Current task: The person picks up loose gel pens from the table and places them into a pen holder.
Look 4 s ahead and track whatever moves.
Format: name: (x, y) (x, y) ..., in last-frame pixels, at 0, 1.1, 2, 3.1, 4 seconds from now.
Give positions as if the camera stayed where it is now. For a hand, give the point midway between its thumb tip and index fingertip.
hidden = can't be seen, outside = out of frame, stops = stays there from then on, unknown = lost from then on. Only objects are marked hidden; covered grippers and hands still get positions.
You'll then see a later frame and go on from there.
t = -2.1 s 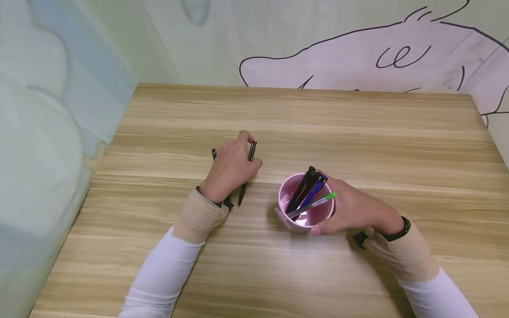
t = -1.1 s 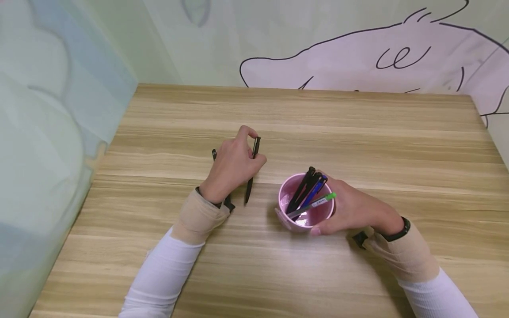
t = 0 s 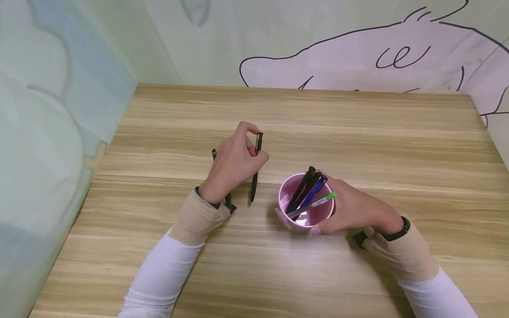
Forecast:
black gel pen: (256, 168) (262, 169) (265, 167) (265, 163) (264, 159)
left hand: (250, 144) (256, 144) (257, 141) (255, 135) (252, 130)

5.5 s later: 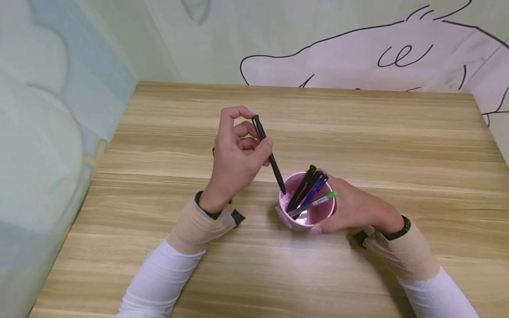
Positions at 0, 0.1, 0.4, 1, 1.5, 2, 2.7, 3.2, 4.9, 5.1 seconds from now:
black gel pen: (270, 155) (270, 156) (274, 157) (276, 159) (282, 163) (290, 174) (299, 188) stops
left hand: (253, 130) (254, 131) (257, 133) (260, 136) (270, 142) (277, 151) (280, 157) (276, 153) (258, 144) (257, 143)

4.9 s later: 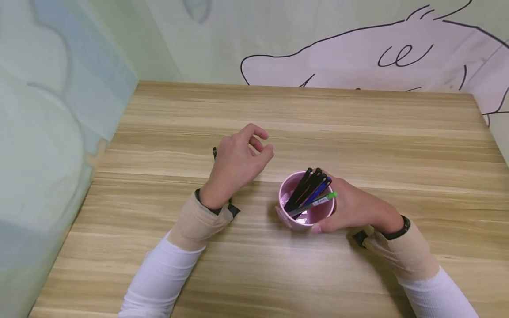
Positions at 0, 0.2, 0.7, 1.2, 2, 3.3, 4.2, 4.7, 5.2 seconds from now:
left hand: (258, 143) (257, 143) (253, 143) (252, 145) (247, 147) (231, 146) (229, 154) (227, 155) (226, 159)

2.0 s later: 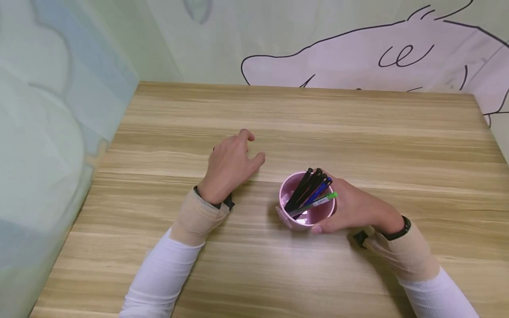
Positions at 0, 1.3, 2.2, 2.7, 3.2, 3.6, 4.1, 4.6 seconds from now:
blue gel pen with black grip: (229, 192) (229, 192) (229, 192) (229, 192) (229, 192) (229, 192) (230, 187) (235, 179)
left hand: (247, 147) (232, 146) (229, 154) (227, 155) (227, 159) (226, 160) (220, 166) (225, 164)

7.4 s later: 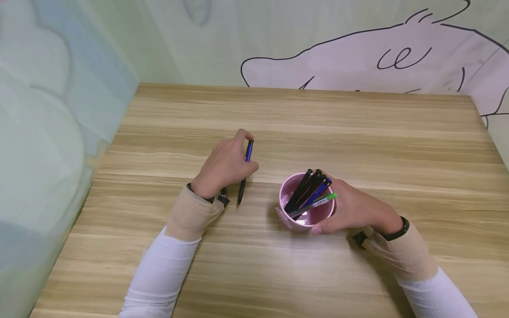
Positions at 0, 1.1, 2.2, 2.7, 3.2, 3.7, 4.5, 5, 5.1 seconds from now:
blue gel pen with black grip: (245, 173) (251, 171) (259, 168) (261, 167) (264, 166) (265, 164) (268, 160) (270, 156) (270, 156)
left hand: (243, 151) (248, 149) (253, 145) (256, 145) (257, 143) (258, 140) (256, 134) stops

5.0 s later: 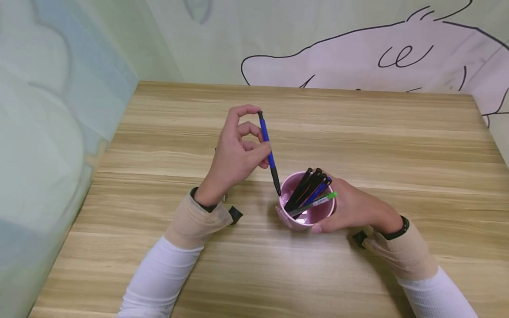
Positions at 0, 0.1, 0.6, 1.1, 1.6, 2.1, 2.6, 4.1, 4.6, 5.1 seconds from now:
blue gel pen with black grip: (270, 155) (270, 155) (273, 154) (277, 157) (282, 162) (288, 169) (297, 184) stops
left hand: (256, 129) (256, 129) (258, 130) (264, 137) (272, 143) (280, 153) (284, 167) (269, 153) (265, 152) (261, 152)

